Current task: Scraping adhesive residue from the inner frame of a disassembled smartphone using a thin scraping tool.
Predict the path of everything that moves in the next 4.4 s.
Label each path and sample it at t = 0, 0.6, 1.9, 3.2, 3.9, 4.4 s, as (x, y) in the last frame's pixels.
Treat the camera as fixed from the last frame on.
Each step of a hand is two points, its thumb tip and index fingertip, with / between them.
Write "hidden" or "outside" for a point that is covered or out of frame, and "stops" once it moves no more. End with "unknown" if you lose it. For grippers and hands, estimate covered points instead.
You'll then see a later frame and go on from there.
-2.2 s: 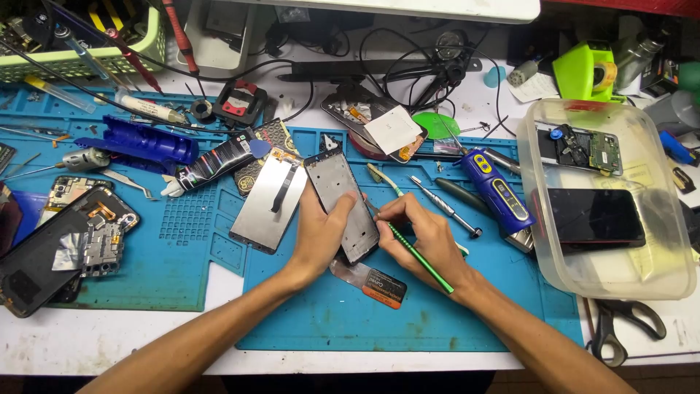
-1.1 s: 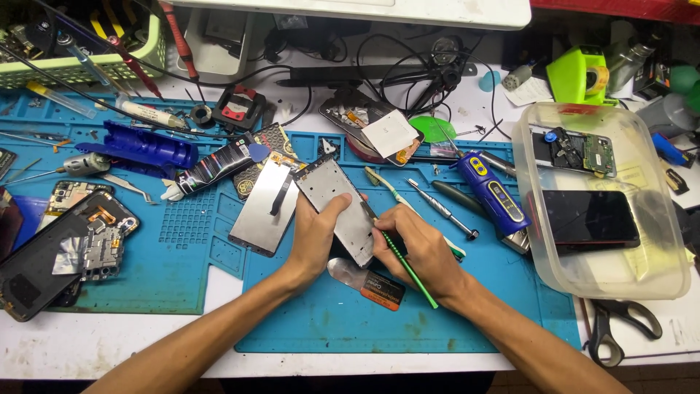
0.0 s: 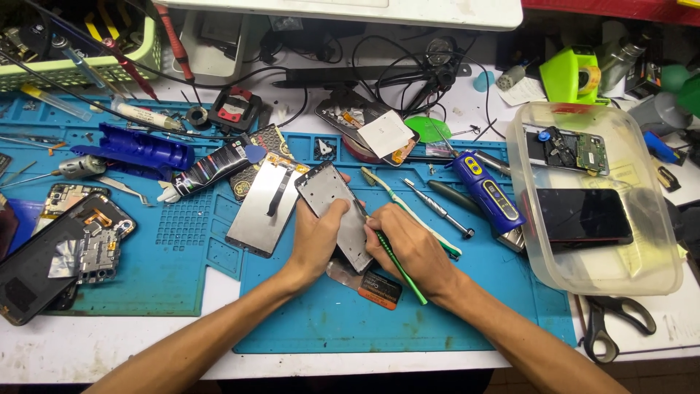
smartphone inner frame: (337, 217) (337, 217) (340, 215) (327, 204) (325, 206) (324, 209)
green-handled scraping knife: (395, 258) (396, 259) (415, 250) (415, 264) (414, 260) (408, 262)
left hand: (344, 205)/(348, 181) (344, 205)/(351, 183) (341, 202)/(347, 179) (347, 182)/(328, 165) (348, 185)/(331, 169) (347, 187)/(331, 170)
right hand: (363, 227)/(370, 231) (365, 227)/(372, 233) (386, 209)/(390, 209) (378, 233)/(386, 238) (375, 232)/(380, 241) (368, 233)/(375, 241)

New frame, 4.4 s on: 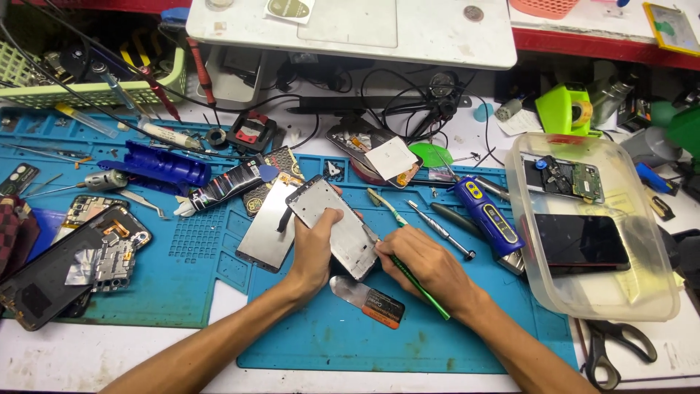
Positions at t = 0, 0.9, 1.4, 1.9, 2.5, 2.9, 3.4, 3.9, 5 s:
green-handled scraping knife: (413, 281) (409, 278) (415, 287) (418, 288) (412, 287) (415, 294) (410, 289) (405, 277) (429, 283)
right hand: (375, 252)/(381, 260) (372, 250)/(382, 261) (380, 255)/(391, 261) (380, 256)/(389, 265) (377, 253)/(390, 265) (378, 258)/(394, 269) (378, 252)/(389, 264) (374, 244)/(382, 254) (390, 253)/(395, 255)

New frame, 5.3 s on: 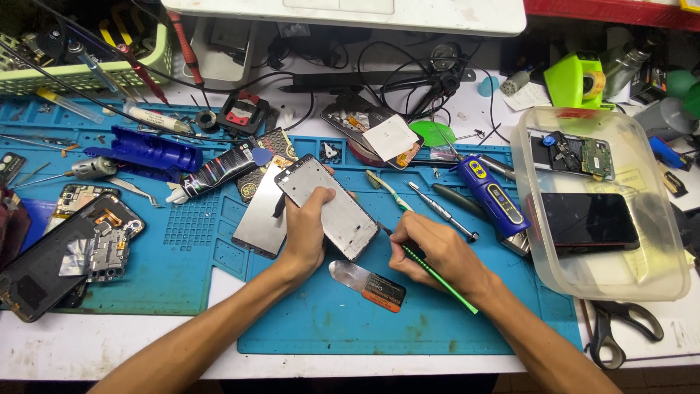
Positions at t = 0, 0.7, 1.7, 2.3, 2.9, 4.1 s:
smartphone inner frame: (327, 207) (335, 212) (338, 213) (342, 213) (338, 206) (326, 198)
green-handled scraping knife: (432, 273) (418, 265) (417, 270) (429, 240) (444, 244) (435, 262)
left hand: (348, 187)/(329, 168) (359, 192)/(344, 175) (359, 195)/(348, 179) (355, 194)/(349, 172) (361, 181)/(350, 171) (336, 168)/(334, 172)
right hand: (389, 244)/(399, 245) (378, 235)/(385, 241) (378, 239)/(390, 245) (394, 202)/(384, 196) (412, 196)/(400, 222) (398, 228)/(404, 232)

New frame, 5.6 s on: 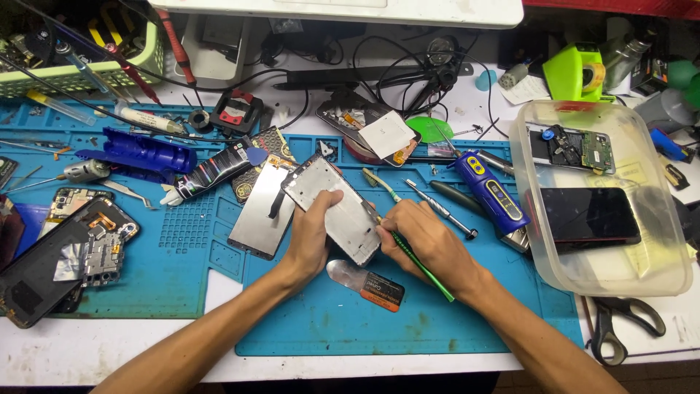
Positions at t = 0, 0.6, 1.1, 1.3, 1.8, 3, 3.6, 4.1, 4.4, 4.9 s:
green-handled scraping knife: (413, 258) (445, 248) (485, 191) (479, 195) (506, 217) (488, 229) (476, 191) (464, 187) (452, 240) (411, 272)
blue electric glue remover tool: (492, 192) (492, 192) (480, 181) (476, 181) (455, 217) (440, 229) (469, 170) (459, 167) (473, 180) (473, 180)
left hand: (360, 190)/(350, 180) (359, 187)/(350, 175) (360, 190)/(350, 179) (357, 187)/(347, 176) (355, 185)/(343, 177) (355, 183)/(346, 176) (354, 187)/(344, 178) (357, 181)/(343, 168) (349, 171)/(337, 165) (335, 169)/(328, 170)
right hand: (376, 231)/(387, 235) (409, 209)/(413, 205) (467, 180)/(487, 177) (457, 182)/(482, 178) (459, 184)/(468, 189) (441, 211)/(451, 207) (463, 175)/(478, 181) (446, 179)/(463, 179) (419, 201)/(409, 210) (380, 242)/(381, 243)

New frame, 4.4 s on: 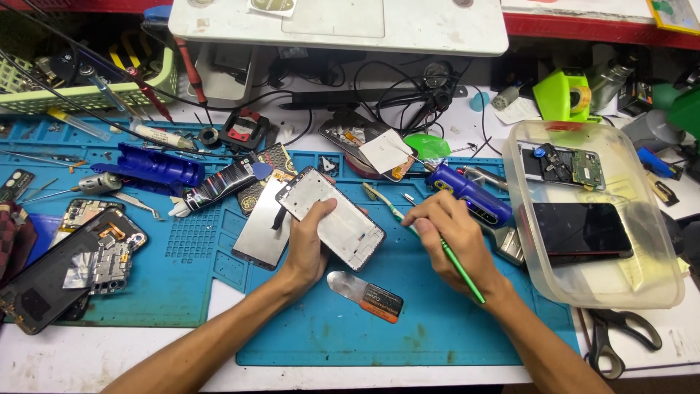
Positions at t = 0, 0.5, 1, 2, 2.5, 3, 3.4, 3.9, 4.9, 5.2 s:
smartphone inner frame: (330, 218) (328, 218) (325, 219) (331, 221) (333, 224) (332, 224) (333, 224) (335, 225) (338, 224) (341, 227)
green-handled scraping knife: (451, 255) (411, 286) (421, 282) (422, 286) (416, 286) (411, 278) (422, 293) (416, 265) (415, 274) (414, 279)
left hand: (352, 187)/(340, 181) (338, 186)/(332, 187) (336, 191)/(332, 189) (355, 200)/(343, 189) (355, 204)/(342, 187) (362, 205)/(350, 189) (362, 206)/(348, 190) (345, 207)/(333, 194) (350, 203)/(342, 184) (349, 210)/(343, 193)
right hand: (418, 217)/(409, 225) (381, 256)/(382, 257) (390, 251)/(390, 255) (384, 251)/(395, 264) (380, 253)/(392, 265) (379, 247)/(387, 259) (386, 257)/(399, 268) (384, 234)/(382, 236) (383, 244)/(388, 248) (384, 246)/(392, 256)

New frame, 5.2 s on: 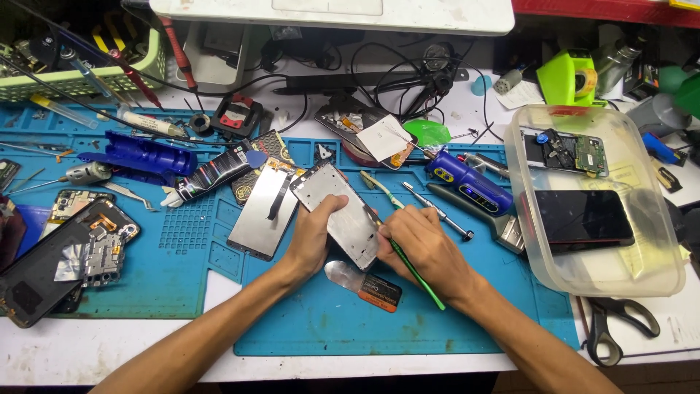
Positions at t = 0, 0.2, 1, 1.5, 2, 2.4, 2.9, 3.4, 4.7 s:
smartphone inner frame: (336, 214) (335, 217) (366, 245) (358, 246) (346, 253) (351, 254) (350, 257) (350, 258) (344, 253)
green-handled scraping knife: (410, 266) (409, 267) (408, 252) (418, 253) (436, 249) (441, 254) (444, 254) (450, 255) (445, 244)
left hand: (344, 197)/(338, 180) (348, 199)/(344, 182) (380, 227)/(382, 224) (373, 223)/(370, 210) (377, 245)/(382, 230) (378, 245)/(384, 226) (379, 250)/(386, 233) (378, 252)/(385, 232) (365, 243)/(381, 222)
right hand: (379, 233)/(387, 243) (378, 231)/(387, 243) (378, 218)/(386, 223) (382, 218)/(390, 221) (393, 224)/(400, 227) (395, 226)/(407, 228) (396, 227)/(408, 232) (400, 229)/(413, 233) (399, 221)/(405, 221)

